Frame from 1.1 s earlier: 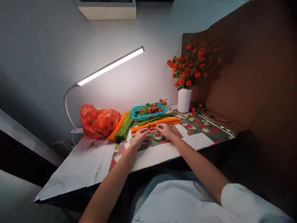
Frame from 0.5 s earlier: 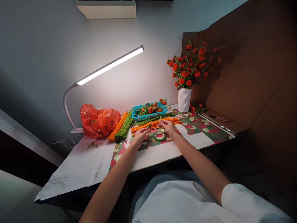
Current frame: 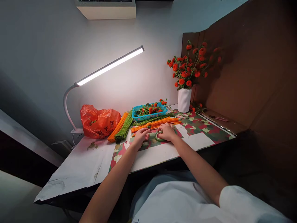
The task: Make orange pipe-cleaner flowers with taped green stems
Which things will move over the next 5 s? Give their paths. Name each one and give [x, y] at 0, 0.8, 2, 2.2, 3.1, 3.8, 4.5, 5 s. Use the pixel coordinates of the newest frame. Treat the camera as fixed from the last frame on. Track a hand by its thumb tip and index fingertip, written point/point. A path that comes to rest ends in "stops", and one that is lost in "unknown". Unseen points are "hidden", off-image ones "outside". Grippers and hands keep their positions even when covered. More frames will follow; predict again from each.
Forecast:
orange pipe-cleaner flower: [149, 126] [144, 124] [153, 128] stops
left hand: [151, 130]/[149, 130] [146, 127]/[144, 127] [155, 133]/[154, 133] [155, 133]/[154, 134] [152, 131]/[151, 135] [152, 128]/[151, 132] stops
right hand: [160, 134]/[158, 133] [158, 138]/[157, 136] [153, 130]/[158, 135] [153, 130]/[158, 135] [153, 131]/[158, 135] [151, 128]/[152, 131] stops

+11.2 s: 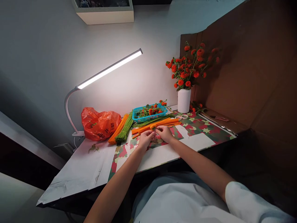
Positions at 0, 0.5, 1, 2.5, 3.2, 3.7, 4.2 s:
left hand: [157, 131]/[156, 133] [155, 132]/[154, 135] [152, 133]/[152, 135] [152, 134]/[155, 137] [155, 134]/[154, 136] [153, 137]/[151, 139] [155, 135]/[151, 139]
right hand: [155, 129]/[155, 132] [155, 131]/[157, 135] [154, 133]/[155, 136] stops

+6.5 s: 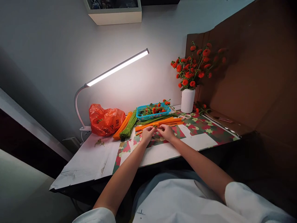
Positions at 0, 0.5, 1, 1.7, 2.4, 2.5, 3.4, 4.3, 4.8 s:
orange pipe-cleaner flower: [156, 125] [156, 126] [155, 126] [145, 122] [152, 122] [152, 122] [154, 123] stops
left hand: [156, 128]/[156, 130] [157, 130]/[156, 131] [153, 129]/[153, 131] [148, 123]/[149, 124] [153, 125]/[155, 125] [153, 125]/[154, 125] [155, 126]/[155, 127] stops
right hand: [156, 129]/[158, 131] [158, 130]/[158, 132] [156, 132]/[156, 135] [154, 131]/[153, 125] [152, 129]/[150, 130] [152, 128]/[149, 128] [153, 130]/[153, 132] [154, 127]/[155, 124] [159, 126]/[159, 118]

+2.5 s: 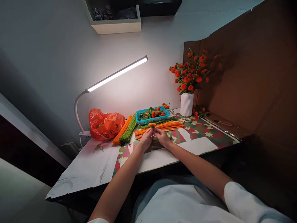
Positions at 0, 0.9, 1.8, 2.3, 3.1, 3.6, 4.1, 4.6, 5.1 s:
orange pipe-cleaner flower: [152, 126] [154, 127] [153, 130] [152, 128] [156, 134] [155, 130] [155, 131] stops
left hand: [153, 129]/[154, 129] [155, 130]/[155, 131] [157, 132]/[155, 134] [156, 131]/[155, 132] [157, 138]/[156, 139] [154, 134]/[154, 137] [153, 133]/[154, 135] stops
right hand: [152, 132]/[149, 132] [153, 134]/[153, 136] [154, 132]/[155, 128] [159, 130]/[159, 122] [156, 132]/[155, 133] [157, 132]/[156, 126] [165, 124]/[163, 127] [156, 136]/[156, 128] [155, 134]/[157, 129]

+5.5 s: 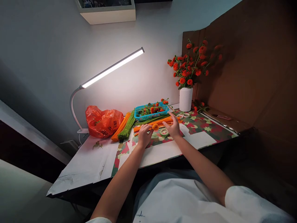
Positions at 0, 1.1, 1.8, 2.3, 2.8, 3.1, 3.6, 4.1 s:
right hand: [164, 121]/[166, 114] [158, 129]/[157, 126] [157, 126]/[156, 126] [157, 127]/[158, 125] [157, 127]/[157, 126] [156, 128]/[156, 127] [162, 120]/[162, 122] [161, 122]/[161, 123]

